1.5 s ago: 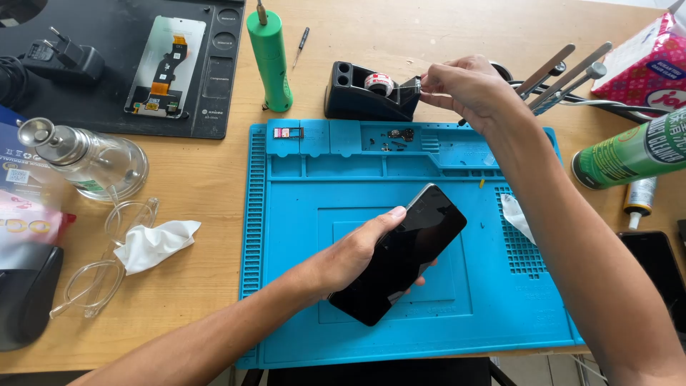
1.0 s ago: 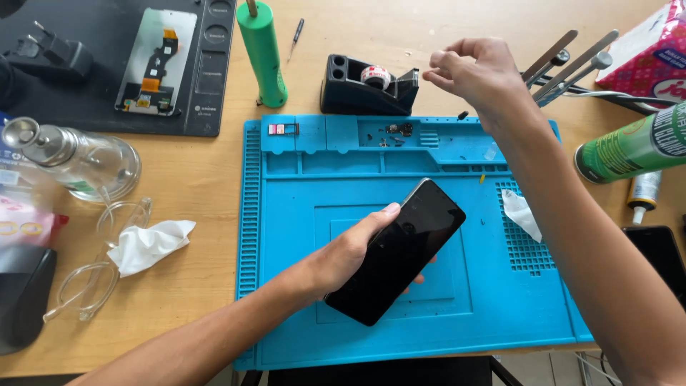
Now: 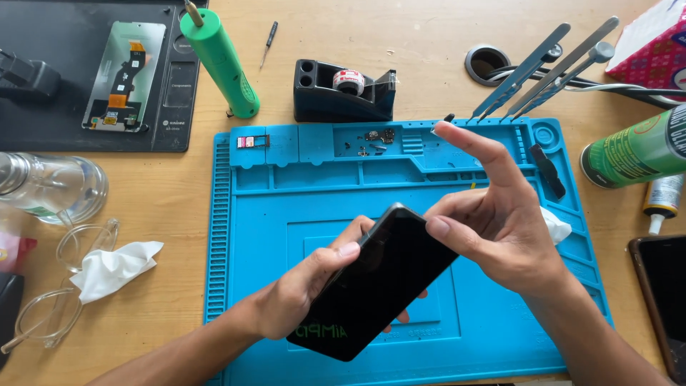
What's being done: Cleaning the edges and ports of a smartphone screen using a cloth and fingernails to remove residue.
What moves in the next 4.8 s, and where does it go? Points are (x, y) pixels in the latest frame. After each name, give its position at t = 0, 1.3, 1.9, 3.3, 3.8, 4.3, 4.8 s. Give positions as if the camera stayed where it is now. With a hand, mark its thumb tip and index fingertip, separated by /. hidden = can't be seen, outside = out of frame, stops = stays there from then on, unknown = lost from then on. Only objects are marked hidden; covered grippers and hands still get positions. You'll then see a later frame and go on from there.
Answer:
black-screen smartphone with silver frame: (373, 282) (355, 255) (360, 266) (387, 286) (383, 285) (363, 300) (343, 311)
small strip of clear tape: (426, 222) hidden hidden (446, 235) (441, 227) hidden hidden
left hand: (354, 243)/(393, 254) (326, 219)/(390, 206) (342, 239)/(384, 202) (392, 287)/(407, 255) (389, 278)/(405, 243) (364, 249)/(377, 275) (353, 261)/(359, 296)
right hand: (432, 223)/(442, 126) (441, 202)/(445, 147) (427, 218)/(443, 145) (456, 235)/(445, 231) (452, 231)/(440, 220) (446, 256)/(437, 264) (438, 298)/(431, 280)

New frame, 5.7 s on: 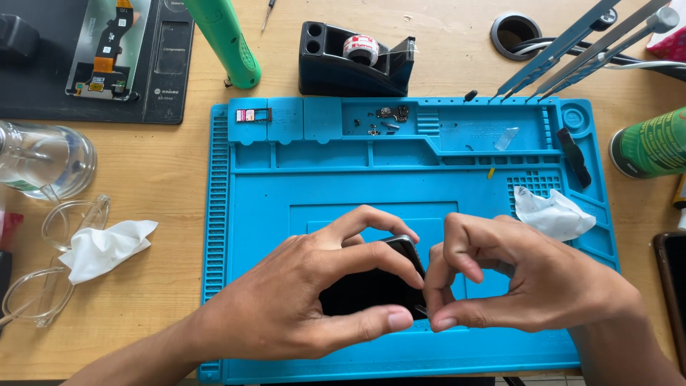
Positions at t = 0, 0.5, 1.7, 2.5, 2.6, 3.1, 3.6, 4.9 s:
black-screen smartphone with silver frame: (354, 287) (349, 288) (348, 280) (347, 290) (348, 293) (354, 301) (366, 335) (381, 305)
small strip of clear tape: (422, 310) (414, 300) (418, 288) (422, 293) (422, 296) (426, 313) hidden hidden
left hand: (407, 325)/(420, 290) (400, 316)/(402, 309) (410, 296)/(408, 235) (411, 298)/(408, 248) (410, 304)/(406, 250) (412, 324)/(407, 266) (414, 364)/(404, 319) (397, 320)/(411, 281)
right hand: (439, 315)/(482, 278) (433, 308)/(485, 268) (433, 285)/(493, 264) (432, 300)/(474, 283) (430, 301)/(489, 280) (432, 310)/(498, 277) (435, 245)/(458, 229) (436, 312)/(445, 277)

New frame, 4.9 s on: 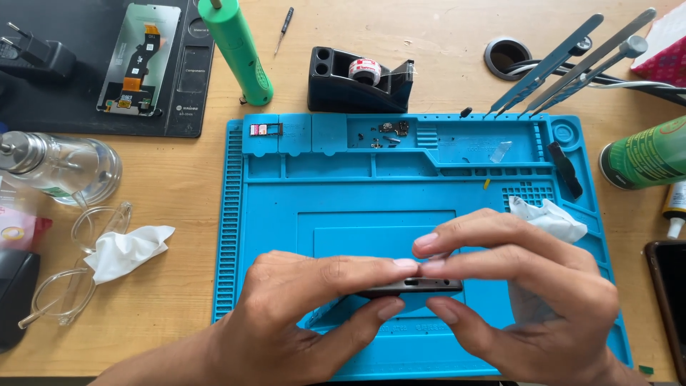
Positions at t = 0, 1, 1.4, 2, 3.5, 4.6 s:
black-screen smartphone with silver frame: (381, 295) (366, 287) (370, 285) (369, 286) (366, 284) (362, 290)
left hand: (395, 308)/(406, 272) (371, 272)/(382, 252) (370, 266)/(379, 239) (370, 265)/(379, 242) (367, 263)/(379, 239) (365, 261)/(376, 235)
right hand: (430, 302)/(437, 271) (568, 119)/(577, 113) (511, 149)/(516, 108) (519, 145)/(514, 134) (442, 140)/(426, 114) (415, 53)/(413, 68)

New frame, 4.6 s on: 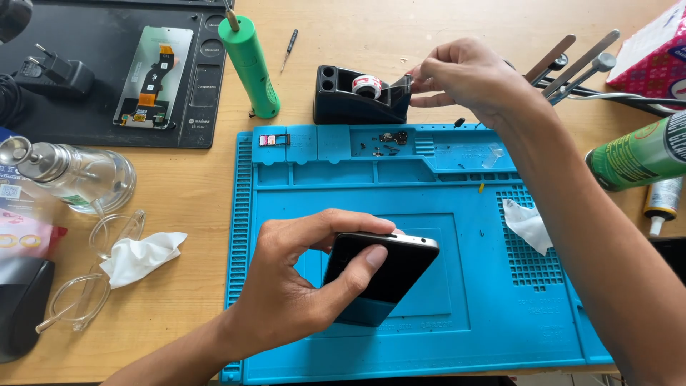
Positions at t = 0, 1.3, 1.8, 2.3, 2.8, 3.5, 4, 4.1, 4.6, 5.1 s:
black-screen smartphone with silver frame: (376, 279) (377, 276) (378, 277) (379, 284) (377, 274) (354, 300) (357, 298) (358, 298) stops
small strip of clear tape: hidden (405, 88) (407, 86) (409, 68) (414, 134) (423, 268) (417, 271) (418, 271) (422, 276) (423, 277)
left hand: (377, 253)/(387, 229) (377, 247)/(386, 225) (379, 247)/(387, 222) (380, 248)/(388, 223) (393, 258)/(396, 206) (394, 273)/(403, 239) (400, 273)/(408, 244) (403, 274)/(410, 242) (409, 274)/(414, 247) (409, 274)/(414, 247)
right hand: (412, 70)/(411, 83) (417, 78)/(417, 83) (412, 79)/(417, 89) (412, 75)/(409, 87) (447, 76)/(441, 78) (427, 259)/(430, 271) (420, 267)/(431, 271) (419, 265)/(433, 271) (419, 268)/(432, 272) (427, 271)/(441, 278)

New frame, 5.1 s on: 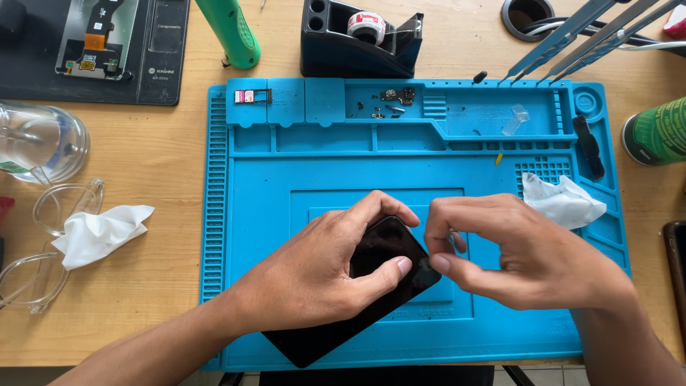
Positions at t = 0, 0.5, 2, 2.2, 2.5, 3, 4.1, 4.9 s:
black-screen smartphone with silver frame: (352, 292) (354, 292) (387, 315) (396, 326) (377, 338) (373, 334) (332, 344) (343, 340)
small strip of clear tape: (424, 265) (423, 262) (435, 301) hidden hidden hidden hidden hidden
left hand: (408, 263)/(416, 229) (411, 270)/(418, 233) (419, 332)/(429, 280) (412, 344)/(415, 291) (397, 370)/(384, 311) (402, 359)/(390, 333) outside/(386, 385) (370, 378)/(380, 347)
right hand: (430, 259)/(446, 266) (430, 261)/(442, 263) (444, 299)/(463, 304) unknown

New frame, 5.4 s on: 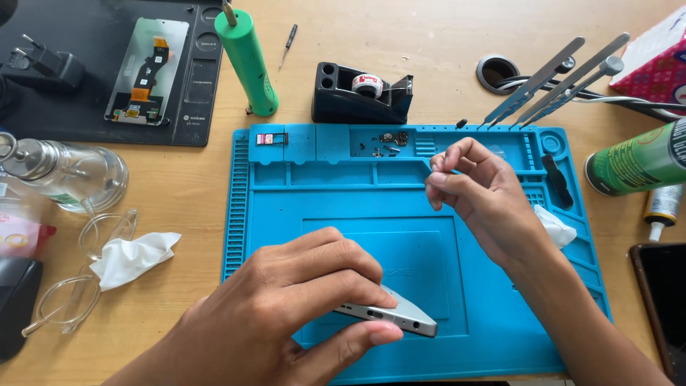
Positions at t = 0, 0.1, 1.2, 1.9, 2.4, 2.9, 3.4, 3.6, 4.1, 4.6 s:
black-screen smartphone with silver frame: (377, 306) (373, 300) (347, 269) (336, 244) (347, 241) (344, 234) (340, 233) stops
left hand: (392, 334)/(389, 306) (385, 328)/(386, 302) (357, 271)/(352, 263) (319, 235)/(323, 223) (341, 232)/(346, 206) (345, 224)/(345, 201) (341, 224)/(333, 204) (341, 225)/(333, 205) (329, 217)/(316, 198) (334, 216)/(315, 203)
right hand: (434, 177)/(446, 169) (433, 178)/(434, 164) (451, 166)/(434, 188) (447, 175)/(427, 192) (462, 176)/(452, 173) (458, 178)/(445, 183) (454, 181)/(441, 188) (452, 194)/(431, 198) (404, 219)/(355, 242) (388, 238)/(386, 273)

